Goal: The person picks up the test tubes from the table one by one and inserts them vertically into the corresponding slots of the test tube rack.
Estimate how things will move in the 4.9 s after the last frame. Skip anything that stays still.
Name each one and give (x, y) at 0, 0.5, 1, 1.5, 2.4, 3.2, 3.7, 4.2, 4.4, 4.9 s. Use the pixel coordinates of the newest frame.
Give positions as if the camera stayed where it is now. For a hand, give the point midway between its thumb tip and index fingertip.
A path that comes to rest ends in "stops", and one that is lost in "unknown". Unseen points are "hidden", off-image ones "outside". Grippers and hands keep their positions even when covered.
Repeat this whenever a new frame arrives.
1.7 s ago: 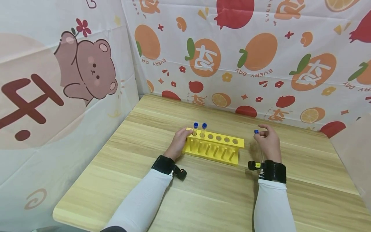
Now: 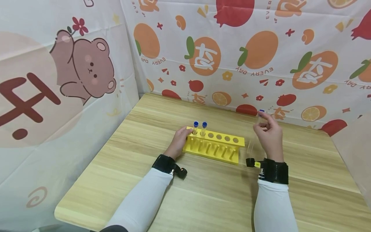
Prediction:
clear test tube with blue cap: (254, 131) (250, 124) (242, 122) (227, 123) (214, 133) (211, 137) stops
right hand: (247, 117) (247, 112) (234, 114) (221, 116) (206, 123) (201, 133) (200, 133) (200, 132) (201, 131) (219, 119)

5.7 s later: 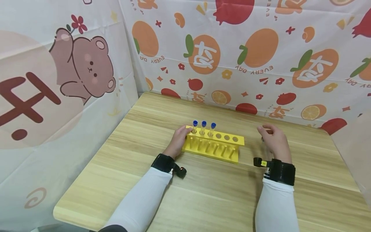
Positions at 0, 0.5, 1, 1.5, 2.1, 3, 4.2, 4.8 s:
clear test tube with blue cap: (264, 153) (264, 153) (264, 153) (265, 153) (265, 153) (253, 154) (250, 156) (255, 144)
right hand: (252, 125) (260, 132) (258, 138) (253, 138) (251, 140) (240, 144) (235, 143) (240, 132)

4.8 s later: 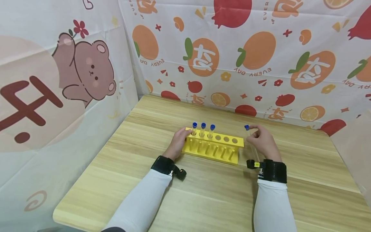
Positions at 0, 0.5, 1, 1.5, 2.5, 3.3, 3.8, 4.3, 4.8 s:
clear test tube with blue cap: (254, 146) (258, 141) (258, 136) (251, 122) (227, 126) (220, 134) (219, 136) stops
right hand: (240, 133) (244, 125) (247, 119) (247, 113) (222, 120) (211, 127) (211, 131) (210, 133) (209, 135)

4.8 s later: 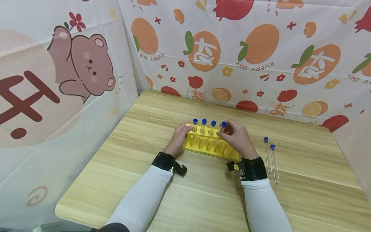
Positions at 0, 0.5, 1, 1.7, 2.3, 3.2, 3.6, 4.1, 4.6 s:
right hand: (210, 131) (208, 129) (209, 128) (220, 122) (219, 123) (225, 125) (240, 129) (236, 136) (232, 149)

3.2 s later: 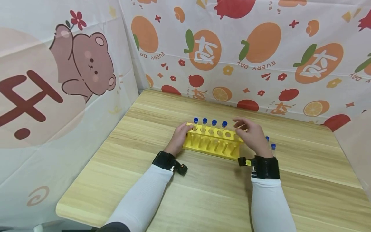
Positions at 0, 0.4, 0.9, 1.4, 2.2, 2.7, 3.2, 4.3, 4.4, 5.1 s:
clear test tube with blue cap: (269, 153) (269, 153) (269, 153) (269, 153) (269, 153) (269, 153) (270, 147) (265, 125) (263, 123) (247, 117)
right hand: (226, 125) (241, 128) (237, 136) (233, 149) (233, 147) (256, 137) (257, 142) (254, 122) (253, 119) (236, 112)

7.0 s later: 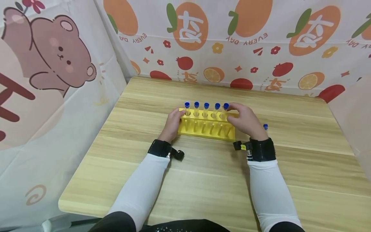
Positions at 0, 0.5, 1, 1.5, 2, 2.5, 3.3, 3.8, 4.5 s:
clear test tube with blue cap: (268, 142) (268, 142) (267, 142) (260, 135) (252, 116) (250, 112) (247, 105) (238, 109) (231, 118)
right hand: (217, 112) (248, 109) (253, 125) (247, 122) (247, 101) (245, 99) (240, 97) (229, 101) (222, 114)

